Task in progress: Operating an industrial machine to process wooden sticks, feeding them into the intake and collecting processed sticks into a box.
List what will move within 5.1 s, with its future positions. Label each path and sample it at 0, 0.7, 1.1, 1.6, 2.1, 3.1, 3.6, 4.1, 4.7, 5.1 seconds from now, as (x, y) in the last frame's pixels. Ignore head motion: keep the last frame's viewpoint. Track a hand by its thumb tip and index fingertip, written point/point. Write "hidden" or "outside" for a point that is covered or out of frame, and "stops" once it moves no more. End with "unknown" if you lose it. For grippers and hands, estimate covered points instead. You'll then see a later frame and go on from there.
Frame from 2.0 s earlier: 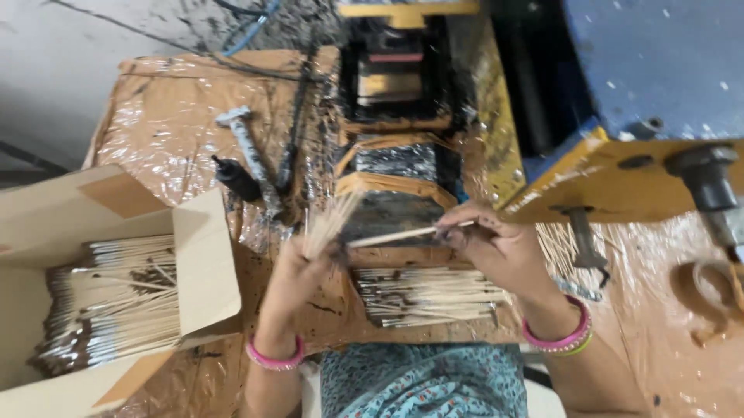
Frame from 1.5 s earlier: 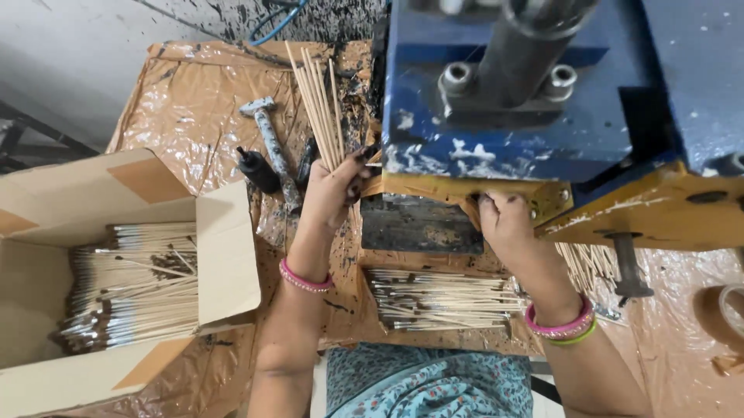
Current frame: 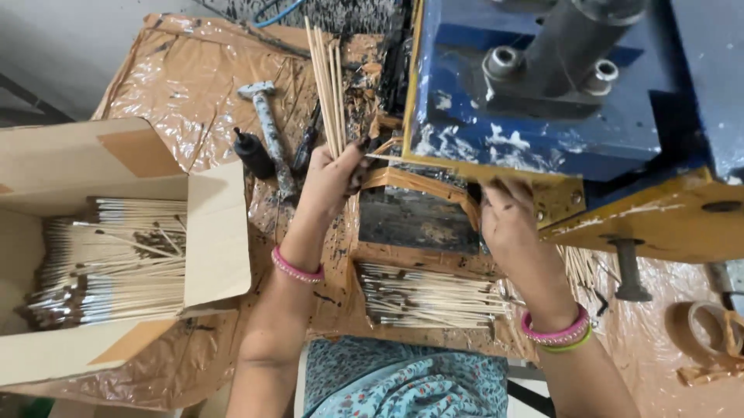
small bunch of wooden brush sticks: (329, 99) (281, 253) (361, 219) (353, 92) (300, 249) (337, 97) (291, 152) (410, 266) (347, 91) (327, 171)
wooden brush stick: hidden hidden (435, 244) (398, 155) hidden hidden hidden hidden hidden hidden
wooden brush stick: hidden hidden hidden hidden hidden (393, 153) (479, 190) hidden hidden hidden
wooden brush stick: hidden hidden hidden hidden hidden hidden hidden (455, 285) (383, 147) (441, 178)
left hand: (359, 147)/(360, 161) (322, 253)/(336, 253) (358, 238)/(368, 244) (363, 141)/(362, 165) (321, 247)/(326, 234) (364, 140)/(365, 152) (311, 198)/(321, 189) (388, 288)/(373, 292) (357, 137)/(378, 127) (344, 187)/(345, 158)
right hand: (488, 201)/(479, 182) (569, 285)/(589, 270) (487, 251)/(482, 241) (497, 196)/(475, 175) (557, 256)/(556, 251) (488, 200)/(479, 183) (540, 236)/(542, 230) (494, 282)/(488, 265) (478, 193)/(468, 173) (514, 213)/(502, 192)

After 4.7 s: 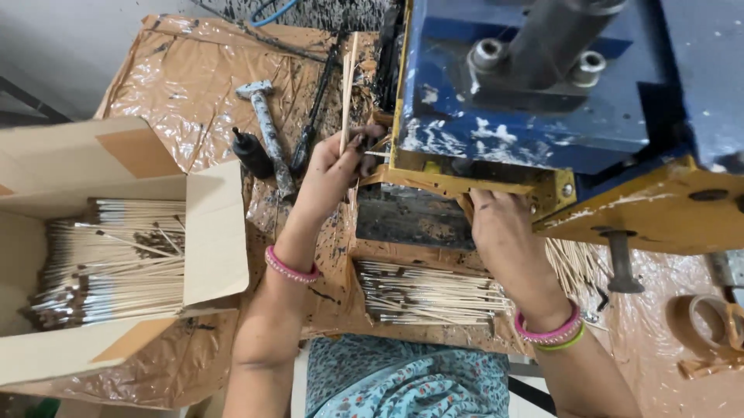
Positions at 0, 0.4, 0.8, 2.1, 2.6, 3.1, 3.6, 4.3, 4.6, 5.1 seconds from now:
small bunch of wooden brush sticks: (348, 99) (327, 178) (415, 266) (289, 205) (352, 168) (341, 105) (262, 243) (337, 215) (311, 238) (307, 197)
wooden brush stick: (384, 154) (441, 186) hidden hidden hidden hidden hidden hidden hidden hidden
wooden brush stick: hidden hidden hidden hidden (431, 212) (394, 159) hidden hidden hidden hidden
left hand: (358, 144)/(379, 134) (344, 193)/(345, 164) (353, 271)/(360, 268) (315, 230)/(316, 225) (356, 197)/(362, 212) (365, 144)/(371, 160) (275, 266)/(282, 260) (340, 239)/(350, 244) (313, 269)/(325, 261) (349, 222)/(353, 240)
right hand: (478, 200)/(468, 180) (514, 221)/(502, 199) (492, 290)/(497, 259) (589, 271)/(604, 255) (482, 227)/(480, 214) (491, 202)/(484, 195) (575, 259)/(580, 256) (445, 271)/(438, 243) (435, 281)/(427, 258) (475, 235)/(470, 222)

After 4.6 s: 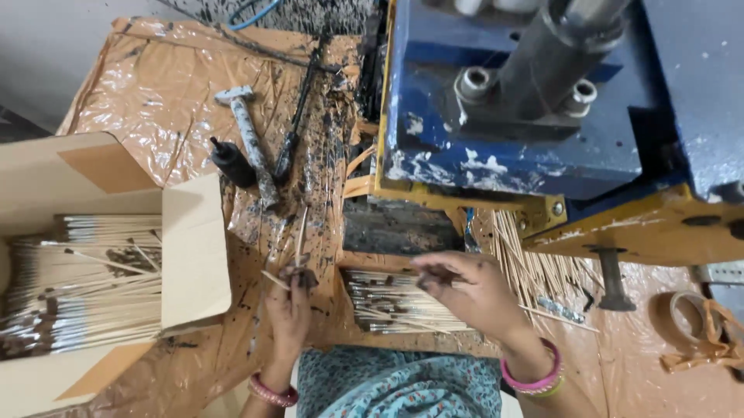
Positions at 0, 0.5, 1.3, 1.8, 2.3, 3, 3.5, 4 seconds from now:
small bunch of wooden brush sticks: (299, 246) (292, 207) (314, 105) hidden hidden hidden hidden hidden
wooden brush stick: hidden (405, 233) (410, 168) (453, 180) hidden hidden hidden hidden
wooden brush stick: hidden hidden hidden hidden (451, 272) (367, 177) (407, 165) (397, 159)
left hand: (301, 278)/(313, 269) (337, 232)/(341, 250) (345, 157)/(351, 178) (312, 171)/(326, 175) (372, 288)/(373, 288) (341, 169)/(346, 178) (348, 143)/(354, 168) (338, 134)/(355, 158)
right hand: (426, 290)/(416, 266) (464, 241)/(459, 229) (477, 191)/(470, 167) (526, 220)/(528, 206) (490, 273)/(488, 265) (457, 202)/(454, 190) (459, 183)/(452, 163) (455, 199)/(444, 175)

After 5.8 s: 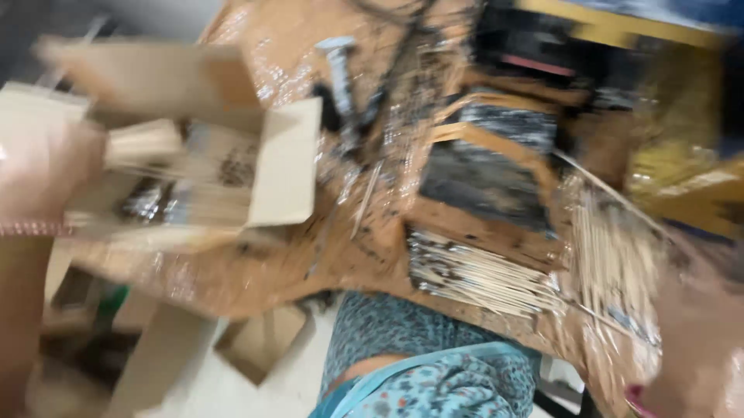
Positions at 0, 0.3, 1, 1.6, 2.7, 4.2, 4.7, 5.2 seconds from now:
large bunch of wooden brush sticks: (76, 130) (170, 174) (426, 294) (434, 40) (409, 157) (436, 211) (420, 55) (364, 107)
wooden brush stick: (614, 195) (675, 276) hidden hidden hidden hidden hidden hidden
wooden brush stick: hidden hidden (498, 273) (525, 128) hidden hidden hidden hidden
wooden brush stick: hidden hidden hidden hidden hidden (518, 242) (467, 131) (544, 167)
right hand: (674, 279)/(679, 263) (676, 297)/(682, 284) (512, 283)/(518, 245) (587, 180)/(583, 147) (574, 257)/(574, 238) (563, 260)/(564, 245) (570, 191)/(557, 179) (607, 219)/(612, 201)

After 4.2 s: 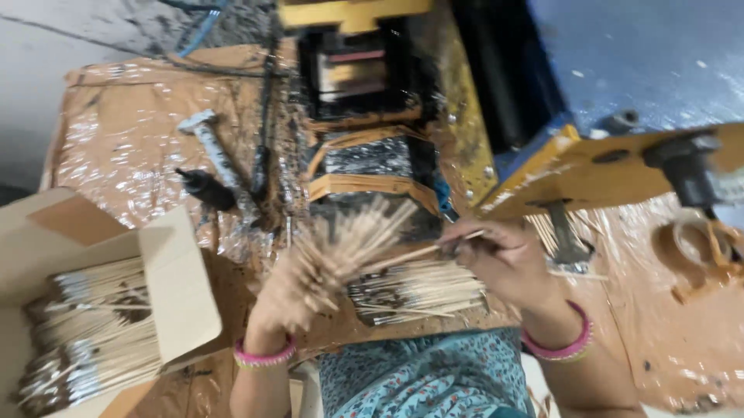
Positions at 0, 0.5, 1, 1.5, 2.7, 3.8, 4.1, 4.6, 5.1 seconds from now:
large bunch of wooden brush sticks: (337, 255) (246, 126) (221, 195) (362, 252) (195, 249) (253, 119) (206, 216) (293, 224) (238, 114)
wooden brush stick: (416, 252) (330, 169) (398, 183) hidden hidden hidden hidden hidden hidden
wooden brush stick: hidden hidden hidden hidden hidden (325, 167) (433, 169) hidden hidden
wooden brush stick: hidden hidden hidden hidden hidden hidden hidden (408, 245) (326, 157)
left hand: (320, 258)/(341, 259) (302, 171)/(303, 158) (280, 211)/(278, 199) (341, 274)/(361, 256) (269, 258)/(272, 248) (307, 165)/(308, 155) (273, 235)/(272, 223) (315, 267)/(324, 238) (299, 158)/(295, 139)
right hand: (457, 252)/(450, 240) (443, 178)/(429, 171) (469, 204)/(464, 188) (465, 261)/(457, 240) (534, 233)/(548, 220) (445, 181)/(441, 172) (512, 211)/(510, 201) (458, 243)/(450, 231) (447, 169)/(427, 145)

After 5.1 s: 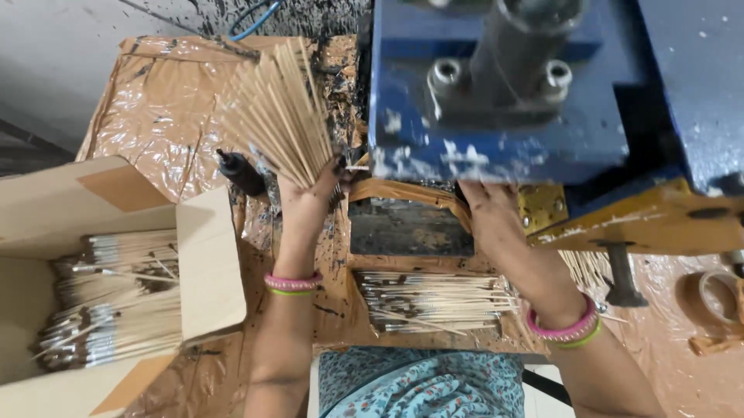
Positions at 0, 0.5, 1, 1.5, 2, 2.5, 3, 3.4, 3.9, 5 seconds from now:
large bunch of wooden brush sticks: (282, 118) (286, 196) (360, 281) (279, 132) (260, 167) (399, 287) (270, 128) (281, 139) (335, 290) (279, 151)
wooden brush stick: (360, 168) (404, 197) hidden hidden hidden hidden hidden hidden hidden hidden
wooden brush stick: hidden hidden (433, 273) (397, 177) (405, 196) hidden hidden hidden hidden hidden
wooden brush stick: hidden hidden hidden hidden hidden (449, 275) (386, 174) (404, 176) hidden hidden
wooden brush stick: hidden hidden hidden hidden hidden hidden hidden hidden (424, 287) (416, 181)
left hand: (335, 168)/(334, 149) (331, 215)/(316, 196) (338, 290)/(332, 280) (330, 175)/(330, 158) (309, 206)/(302, 187) (376, 304)/(388, 294) (320, 169)/(321, 156) (330, 190)/(326, 176) (345, 323)/(358, 294) (325, 198)/(308, 171)
right hand: (479, 195)/(461, 168) (487, 216)/(470, 187) (460, 280)/(456, 268) (467, 196)/(451, 184) (497, 209)/(494, 202) (498, 302)/(491, 285) (458, 191)/(429, 171) (477, 197)/(473, 187) (505, 294)/(504, 281) (501, 210)/(496, 200)

